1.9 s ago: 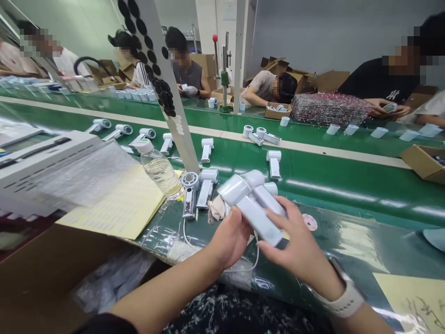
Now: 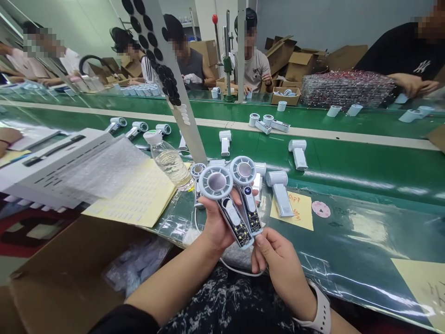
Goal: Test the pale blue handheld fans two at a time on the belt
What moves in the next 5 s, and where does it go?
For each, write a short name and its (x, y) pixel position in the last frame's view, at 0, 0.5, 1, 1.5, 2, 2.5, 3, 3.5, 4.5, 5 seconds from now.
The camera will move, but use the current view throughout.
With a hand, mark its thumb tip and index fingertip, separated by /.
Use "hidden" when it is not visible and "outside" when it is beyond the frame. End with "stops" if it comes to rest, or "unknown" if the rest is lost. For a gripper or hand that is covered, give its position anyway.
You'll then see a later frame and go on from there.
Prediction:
pale blue handheld fan: (225, 199) (236, 199) (247, 199) (255, 198) (263, 203) (261, 204) (255, 204) (256, 206) (266, 222) (269, 221)
pale blue handheld fan: (246, 188) (256, 192) (302, 207) (299, 206) (298, 212) (300, 214) (292, 219) (296, 221) (303, 232) (305, 230)
white charging cable: (238, 271) (250, 271) (230, 248) (212, 227) stops
left hand: (203, 198)/(239, 206) (224, 196)/(248, 188) unknown
right hand: (255, 230)/(259, 254) (269, 233)/(270, 253) (283, 230)/(277, 209) (290, 226)/(282, 212) (289, 230)/(283, 215) (291, 230)/(283, 218) (289, 229)/(281, 222) (290, 229)/(282, 224) (306, 223)/(292, 231) (313, 221)/(295, 220)

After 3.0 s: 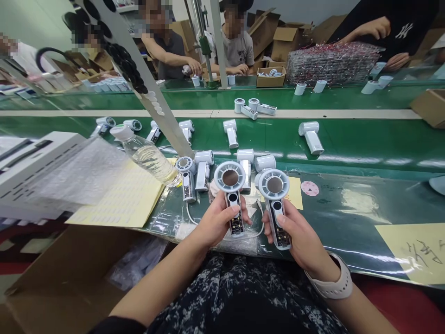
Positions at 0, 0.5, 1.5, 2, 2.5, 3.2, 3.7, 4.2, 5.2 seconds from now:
pale blue handheld fan: (232, 192) (235, 194) (245, 210) (250, 208) (258, 212) (255, 214) (256, 244) (147, 194) hidden
pale blue handheld fan: (276, 202) (280, 203) (286, 213) (289, 211) (290, 211) (287, 213) (307, 248) hidden hidden
left hand: (242, 206)/(241, 196) (245, 208)/(243, 196) (257, 225)/(256, 207) (251, 211)/(253, 198) (256, 221)/(253, 207) (254, 222)/(250, 208) (260, 225)/(270, 221) (200, 210)/(200, 188) unknown
right hand: (275, 212)/(268, 207) (276, 212)/(269, 208) (290, 205)/(277, 214) (298, 202)/(281, 203) (293, 202)/(285, 188) (294, 205)/(284, 189) (280, 250)/(291, 214) (387, 220)/(353, 203) unknown

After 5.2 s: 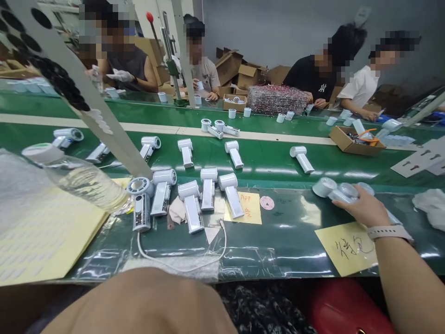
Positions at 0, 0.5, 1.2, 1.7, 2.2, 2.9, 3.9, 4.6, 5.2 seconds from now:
pale blue handheld fan: (301, 158) (301, 158) (256, 152) (208, 162) (133, 209) (180, 192) (179, 201) (190, 198) (198, 191)
pale blue handheld fan: (234, 153) (234, 153) (242, 156) (195, 184) (108, 220) (166, 204) (163, 212) (180, 214) (190, 216)
white charging cable: (182, 271) (182, 271) (182, 271) (182, 271) (183, 276) (171, 306) (160, 302) (167, 308) (167, 308)

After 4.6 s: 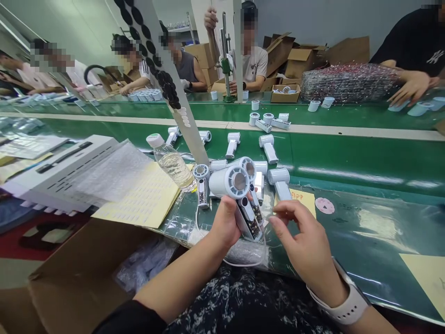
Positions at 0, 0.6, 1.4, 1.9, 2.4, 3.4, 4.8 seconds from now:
pale blue handheld fan: (250, 181) (259, 175) (248, 172) (248, 172) (249, 173) (245, 215) (259, 174)
pale blue handheld fan: (236, 195) (247, 198) (251, 199) (253, 202) (254, 203) (187, 214) (286, 151)
white charging cable: (236, 264) (236, 264) (236, 264) (236, 264) (236, 264) (236, 264) (271, 215)
left hand: (222, 198)/(249, 202) (244, 208)/(267, 204) (254, 207)/(264, 206) (261, 210)/(267, 200) (265, 212)/(269, 202) (212, 200)/(236, 223) (250, 168)/(260, 176)
right hand: (268, 217)/(270, 218) (264, 221)/(271, 224) (267, 214)/(265, 209) (271, 213)/(263, 211) (271, 213)/(264, 213) (201, 131)/(203, 139) (287, 180)/(283, 186)

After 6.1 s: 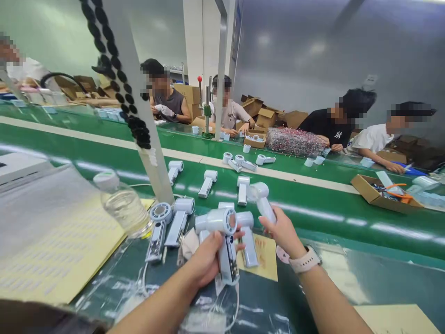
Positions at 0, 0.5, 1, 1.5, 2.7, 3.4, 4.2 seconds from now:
pale blue handheld fan: (222, 238) (197, 262) (185, 265) (185, 266) (216, 261) (208, 255) (215, 263)
pale blue handheld fan: (262, 201) (218, 252) (210, 255) (212, 255) (262, 281) (261, 289) (258, 289)
white charging cable: (235, 311) outside outside outside (162, 295) stops
left hand: (223, 229)/(238, 226) (169, 260)/(207, 257) (159, 265)/(199, 263) (162, 261)/(201, 258) (227, 312)/(227, 267) (218, 281)/(219, 255) (225, 288)/(227, 263)
right hand: (260, 215)/(263, 210) (219, 319)/(211, 333) (218, 309)/outside (230, 307)/(231, 331) (253, 304)/(250, 269) (257, 297)/(248, 278) (252, 298)/(247, 277)

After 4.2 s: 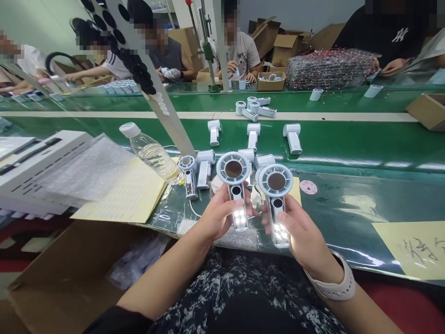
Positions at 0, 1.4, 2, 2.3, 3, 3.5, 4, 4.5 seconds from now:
pale blue handheld fan: (236, 186) (249, 200) (245, 201) (244, 199) (246, 195) (257, 197) (259, 205) (265, 207)
pale blue handheld fan: (277, 199) (292, 207) (301, 209) (301, 208) (285, 205) (292, 208) (289, 211) (297, 215)
left hand: (246, 201)/(247, 187) (243, 196)/(270, 202) (237, 192)/(267, 201) (237, 192)/(264, 199) (243, 191)/(258, 191) (257, 202)/(259, 190) (255, 214)/(254, 196) (264, 218)/(263, 196)
right hand: (272, 208)/(267, 197) (300, 196)/(286, 196) (308, 200)/(293, 198) (313, 204)/(293, 197) (287, 208)/(278, 201) (296, 209)/(286, 192) (297, 206)/(288, 190) (305, 208)/(292, 188)

